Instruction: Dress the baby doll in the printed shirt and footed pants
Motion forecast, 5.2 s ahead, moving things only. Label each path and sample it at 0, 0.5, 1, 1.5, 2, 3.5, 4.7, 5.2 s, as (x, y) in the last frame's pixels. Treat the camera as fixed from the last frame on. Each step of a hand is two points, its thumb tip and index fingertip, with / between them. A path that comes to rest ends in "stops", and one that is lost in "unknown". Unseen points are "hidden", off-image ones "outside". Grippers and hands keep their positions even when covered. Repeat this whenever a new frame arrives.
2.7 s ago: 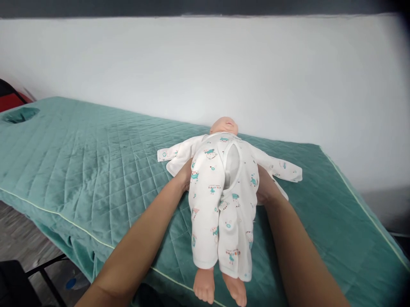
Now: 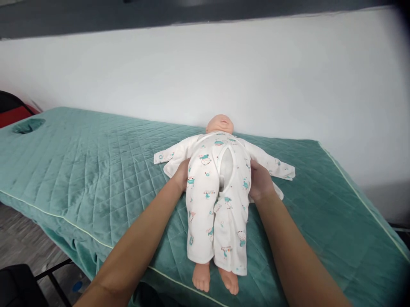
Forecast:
white printed baby pants: (218, 199) (219, 196) (219, 190) (216, 199) hidden (214, 200) (216, 202) (218, 197)
left hand: (200, 158)/(203, 162) (195, 155)/(203, 154) (195, 172)/(198, 159) (186, 166)/(191, 157) unknown
right hand: (243, 157)/(236, 152) (251, 150)/(235, 147) (218, 268)/(210, 247) (208, 267)/(198, 264) (239, 286)/(226, 258) (225, 278)/(224, 277) (239, 297)/(241, 281) (229, 306)/(233, 276)

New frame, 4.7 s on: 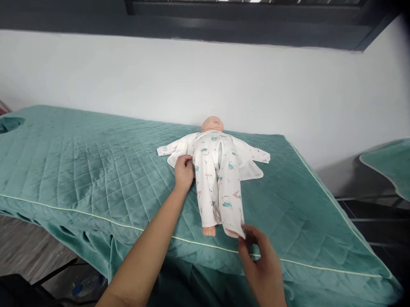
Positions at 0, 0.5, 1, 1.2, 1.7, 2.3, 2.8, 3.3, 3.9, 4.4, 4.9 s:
left hand: (189, 163)/(192, 158) (189, 161)/(194, 158) (190, 162)/(195, 159) (190, 163)/(195, 160) (191, 156)/(193, 156) (189, 158)/(189, 156) (189, 158)/(190, 157) (192, 156)/(193, 153) (201, 135)/(201, 135) (205, 132)/(201, 136) (203, 133)/(208, 132)
right hand: (241, 236)/(241, 227) (236, 241)/(237, 219) (221, 231)/(214, 217) (220, 221)/(214, 219) (212, 229)/(207, 228) (219, 226)/(214, 220) (216, 226)/(214, 226) (233, 211)/(228, 203) (227, 134)/(225, 134) (225, 135)/(227, 141) (226, 134)/(228, 137)

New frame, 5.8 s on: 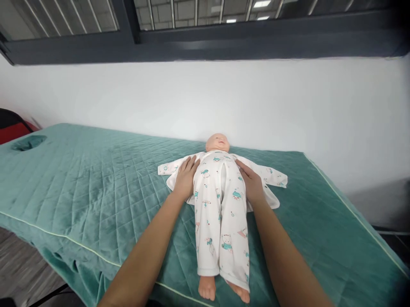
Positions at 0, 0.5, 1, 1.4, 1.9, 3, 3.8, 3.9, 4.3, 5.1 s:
white printed baby pants: (221, 213) (220, 211) (220, 211) (220, 211) (219, 210) (215, 205) (214, 209) (213, 208) (214, 217) (214, 217)
left hand: (197, 174)/(201, 160) (192, 189)/(195, 186) (195, 196)/(192, 205) (198, 198)/(191, 206) (194, 201)/(199, 198) (208, 200)/(210, 190) (190, 206)/(194, 206) (188, 205)/(191, 209) (177, 203)/(184, 205) (173, 187)/(171, 190)
right hand: (239, 169)/(235, 162) (243, 202)/(238, 193) (243, 211)/(235, 202) (242, 211)/(234, 203) (238, 210)/(233, 199) (224, 210)/(220, 204) (230, 221)/(227, 218) (233, 221)/(230, 220) (247, 218)/(239, 219) (248, 181)/(251, 182)

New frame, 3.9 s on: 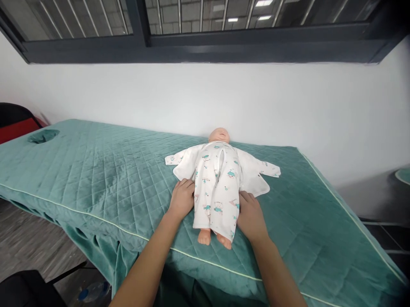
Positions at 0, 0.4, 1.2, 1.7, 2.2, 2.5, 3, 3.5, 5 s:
white printed baby shirt: (219, 147) (219, 147) (221, 153) (220, 157) (216, 161) (218, 163) (217, 165) (218, 168) (219, 171)
left hand: (195, 190)/(196, 193) (184, 188)/(191, 190) (180, 175)/(179, 178) (181, 176)/(180, 179) (185, 172)/(184, 177) (207, 174)/(208, 177) (206, 157)/(209, 154) (215, 138)/(218, 138) (221, 142)/(223, 144)
right hand: (233, 202)/(231, 202) (245, 199)/(238, 200) (247, 166)/(249, 167) (236, 167)/(232, 165) (223, 150)/(223, 144) (223, 150)/(225, 144) (223, 150)/(225, 145) (229, 147)/(226, 146) (227, 147)/(224, 144)

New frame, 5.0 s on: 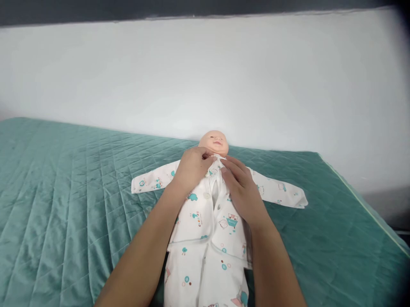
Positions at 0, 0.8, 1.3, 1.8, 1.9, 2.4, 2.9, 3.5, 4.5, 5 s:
left hand: (214, 157)/(216, 160) (212, 154)/(212, 157) (211, 154)/(214, 158) (216, 160)/(219, 155) (214, 161)/(219, 155) (213, 163)/(219, 156) (209, 160)/(218, 161) (213, 159)/(212, 161) (218, 158)/(218, 154) (216, 164)/(219, 151)
right hand: (224, 168)/(219, 160) (220, 160)/(215, 157) (220, 161)/(214, 157) (217, 167)/(214, 161) (217, 168)/(215, 161) (218, 164)/(216, 162) (221, 161)/(217, 161) (220, 161)/(216, 158) (217, 165)/(218, 158) (216, 166)/(218, 160)

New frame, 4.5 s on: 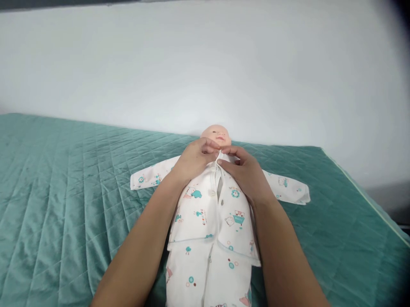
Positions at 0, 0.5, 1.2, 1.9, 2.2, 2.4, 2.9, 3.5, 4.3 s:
left hand: (220, 153)/(221, 149) (219, 159)/(221, 145) (217, 158)/(224, 153) (219, 152)/(222, 156) (214, 151)/(217, 151) (212, 150)/(222, 151) (206, 158)/(214, 156) (213, 177)/(211, 177) (217, 175)/(216, 177)
right hand: (220, 160)/(220, 153) (218, 161)/(221, 155) (227, 157)/(224, 156) (225, 156)/(220, 158) (226, 153)/(219, 160) (226, 153)/(220, 161) (223, 169)/(215, 157) (218, 182)/(226, 184) (223, 178)/(222, 175)

